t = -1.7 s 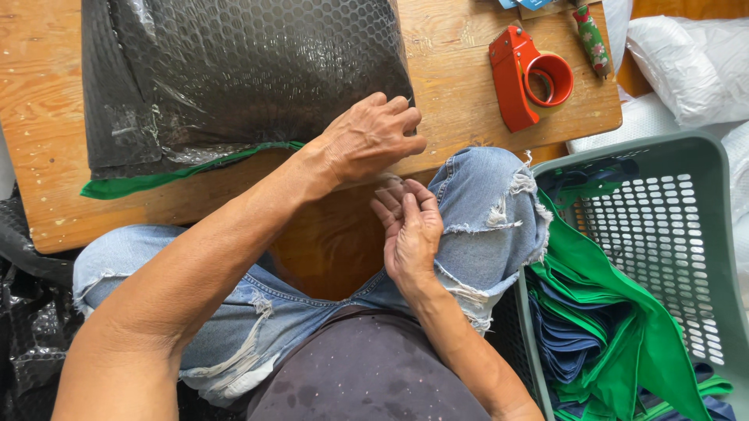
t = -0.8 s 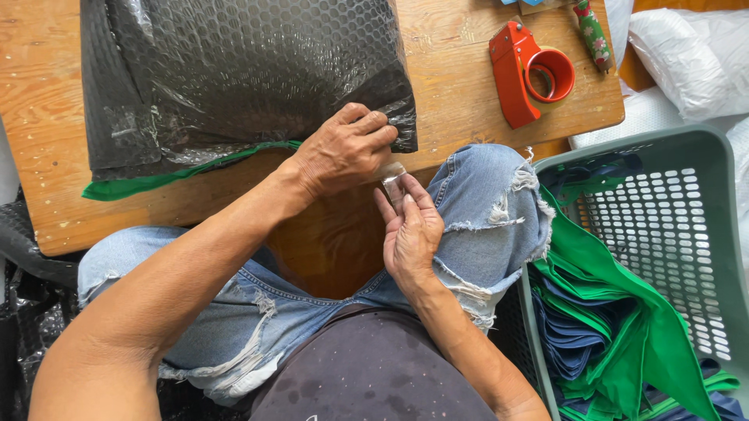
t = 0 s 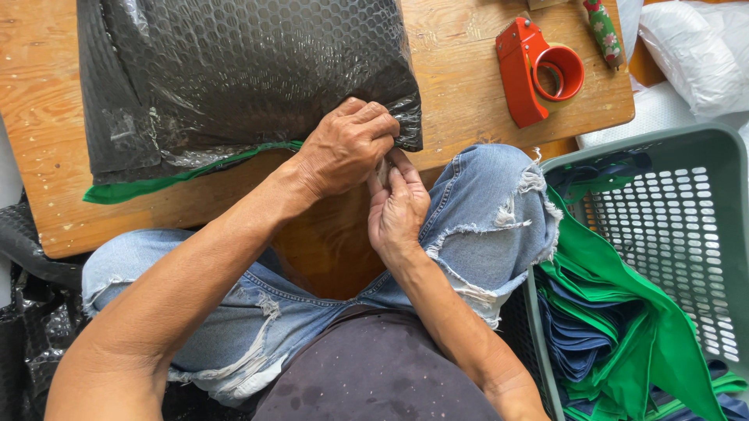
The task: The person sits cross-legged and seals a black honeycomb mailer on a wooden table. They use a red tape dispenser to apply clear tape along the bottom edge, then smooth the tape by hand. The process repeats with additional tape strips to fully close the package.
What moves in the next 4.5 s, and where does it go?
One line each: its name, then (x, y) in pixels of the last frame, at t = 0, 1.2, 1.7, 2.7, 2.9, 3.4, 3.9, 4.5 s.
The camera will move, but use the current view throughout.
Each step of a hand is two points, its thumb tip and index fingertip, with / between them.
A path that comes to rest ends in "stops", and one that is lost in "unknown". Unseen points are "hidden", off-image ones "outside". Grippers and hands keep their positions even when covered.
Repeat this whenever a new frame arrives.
black honeycomb bubble mailer: (243, 72) (247, 74) (241, 78) (226, 88) (224, 91) (215, 99) (213, 96) (224, 97)
clear tape strip: (384, 171) (388, 163) (382, 173) (374, 174) (370, 164) (359, 152) hidden hidden
left hand: (391, 135)/(383, 147) (386, 135)/(385, 145) (385, 142)/(384, 150) (371, 160)/(364, 163) (362, 160)/(358, 162) (343, 160)/(347, 162) (349, 148)/(346, 149) (355, 155)/(353, 147)
right hand: (392, 169)/(392, 147) (412, 155)/(394, 139) (389, 177)/(395, 169) (382, 177)/(373, 175) (372, 170)/(366, 172) (364, 156)/(365, 156) (357, 139)/(386, 111) (371, 129)/(398, 114)

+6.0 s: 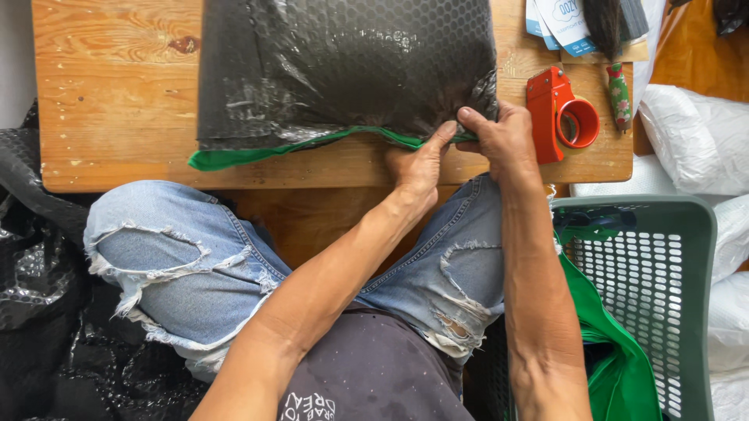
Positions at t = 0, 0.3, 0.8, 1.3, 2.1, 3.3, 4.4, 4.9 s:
black honeycomb bubble mailer: (346, 64) (379, 60) (367, 62) (368, 56) (367, 58) (365, 61) (365, 63) (365, 69)
left hand: (461, 120)/(430, 117) (388, 161)/(346, 151) (264, 170)/(224, 130) (255, 169)/(237, 136) (272, 160)/(234, 115) (256, 145)/(261, 137) (272, 140)/(255, 136) (281, 140)/(245, 142)
right hand: (462, 107)/(468, 106) (490, 94)/(510, 98) (275, 159)/(277, 104) (265, 136)/(276, 110) (283, 123)/(280, 103) (275, 123)/(287, 123) (288, 120)/(303, 124) (292, 118)/(302, 125)

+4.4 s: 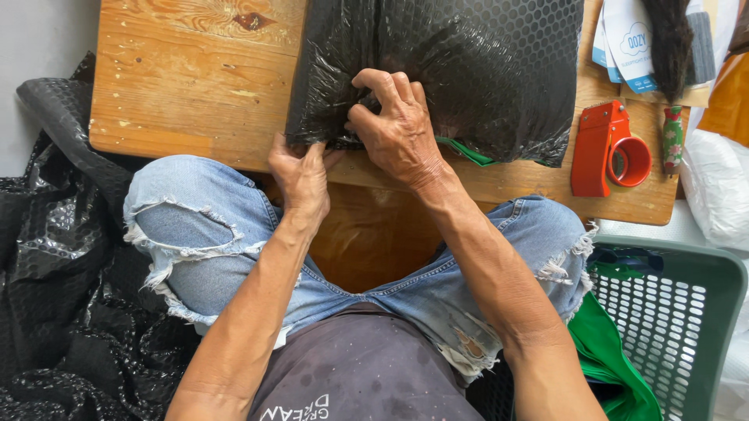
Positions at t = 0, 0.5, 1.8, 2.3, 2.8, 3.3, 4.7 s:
left hand: (326, 133)/(310, 125) (335, 134)/(299, 130) (341, 116)/(314, 84) (338, 114)/(314, 82) (335, 117)/(316, 82) (342, 114)/(320, 83) (335, 116)/(321, 80)
right hand: (350, 116)/(366, 123) (353, 115)/(364, 123) (420, 139)/(438, 120) (480, 151)/(508, 103) (486, 131)/(505, 101) (503, 124)/(509, 101) (615, 123)/(623, 123)

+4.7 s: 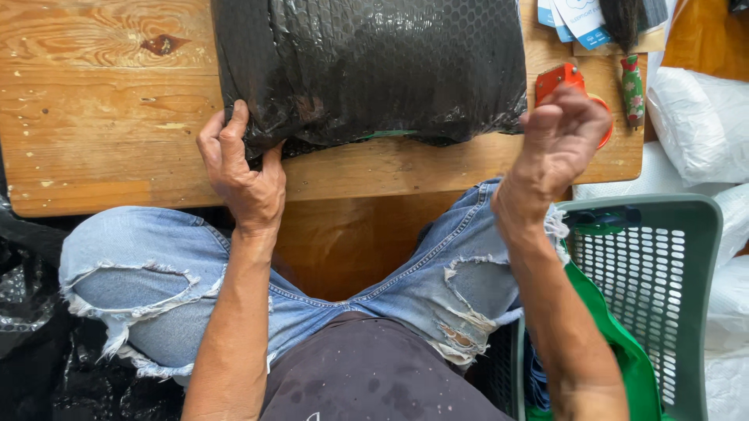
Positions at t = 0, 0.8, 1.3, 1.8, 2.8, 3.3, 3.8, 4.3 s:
black honeycomb bubble mailer: (370, 68) (369, 66) (371, 69) (372, 68) (371, 87) stops
red tape dispenser: (564, 94) (564, 94) (564, 94) (579, 114) (361, 257) (345, 265) (346, 268) (353, 270)
clear tape strip: hidden hidden hidden hidden hidden (320, 216) (309, 221) (315, 232)
left hand: (271, 137)/(241, 105) (279, 131)/(244, 107) (275, 129)/(246, 106) (268, 138)/(235, 110) (341, 215)/(346, 204) (317, 204)/(323, 211) (297, 196)/(307, 203) (292, 198)/(302, 202)
right hand: (553, 110)/(564, 105) (458, 118)/(457, 139) (576, 115)/(606, 122) (562, 123)/(593, 127) (362, 274)/(366, 256) (348, 280)/(349, 262) (340, 299)/(360, 272) (352, 298)/(369, 279)

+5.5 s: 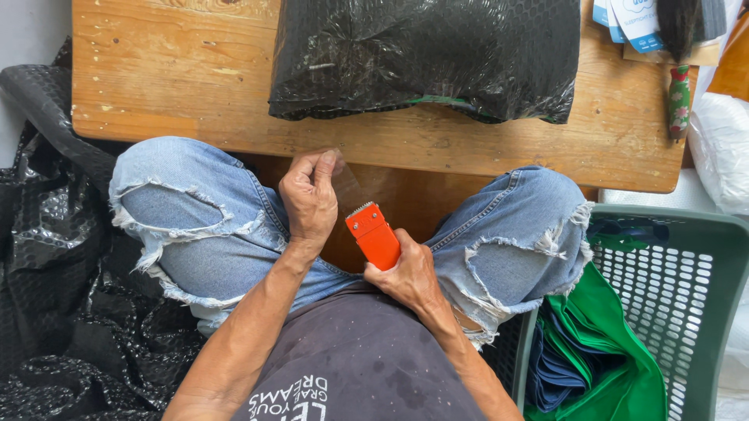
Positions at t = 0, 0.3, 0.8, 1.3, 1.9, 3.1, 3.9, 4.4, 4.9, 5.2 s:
red tape dispenser: (374, 237) (374, 228) (380, 206) (404, 185) (649, 106) (612, 134) stops
clear tape strip: (348, 186) (353, 183) (382, 198) (420, 217) (410, 179) (398, 202) (376, 206) (371, 199) (375, 220) (402, 226)
left hand: (330, 152)/(341, 163) (342, 156)/(351, 167) (404, 226)/(406, 222) (450, 277)/(459, 270) (376, 162)/(389, 149) (352, 166)/(379, 175) (367, 191)/(368, 170) (356, 178)/(362, 170) (338, 164)/(380, 198) (326, 165)/(361, 180)
right hand: (366, 264)/(385, 248) (365, 256)/(386, 240) (380, 233)/(391, 228) (396, 218)/(413, 209) (605, 129)/(662, 130) (424, 197)/(421, 197) (392, 210)/(381, 205) (394, 207)/(395, 199) (387, 237)/(379, 248) (445, 230)/(442, 237)

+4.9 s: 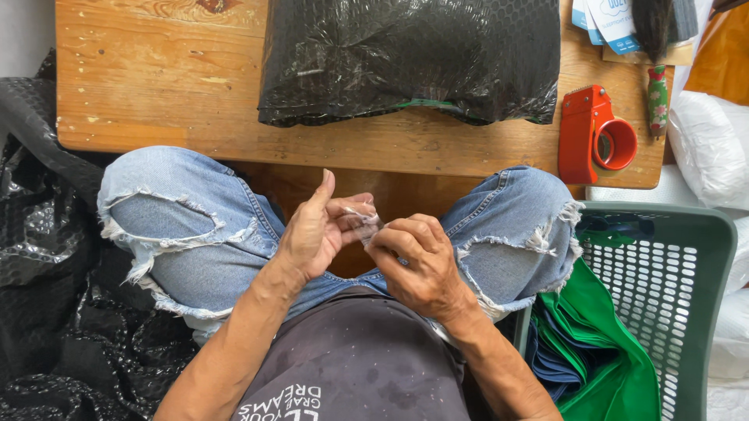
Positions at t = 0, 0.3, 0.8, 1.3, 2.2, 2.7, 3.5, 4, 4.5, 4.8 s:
clear tape strip: (366, 226) (393, 230) (373, 222) (379, 220) (377, 211) (385, 210) (380, 215) (375, 217) (381, 223) (378, 231)
left hand: (328, 172)/(370, 204) (315, 173)/(351, 186) (370, 209)/(353, 179) (366, 209)/(352, 182) (361, 207)/(348, 182) (363, 211)/(355, 188) (358, 208)/(348, 188) (357, 205)/(340, 182) (358, 218)/(352, 197) (355, 216)/(344, 193)
right hand: (378, 242)/(370, 253) (435, 233)/(432, 240) (393, 242)/(389, 230) (390, 266)/(380, 246) (391, 224)/(411, 211) (396, 225)/(407, 213) (397, 224)/(408, 212) (395, 223)/(383, 216) (400, 233)/(402, 236) (438, 268)/(390, 211)

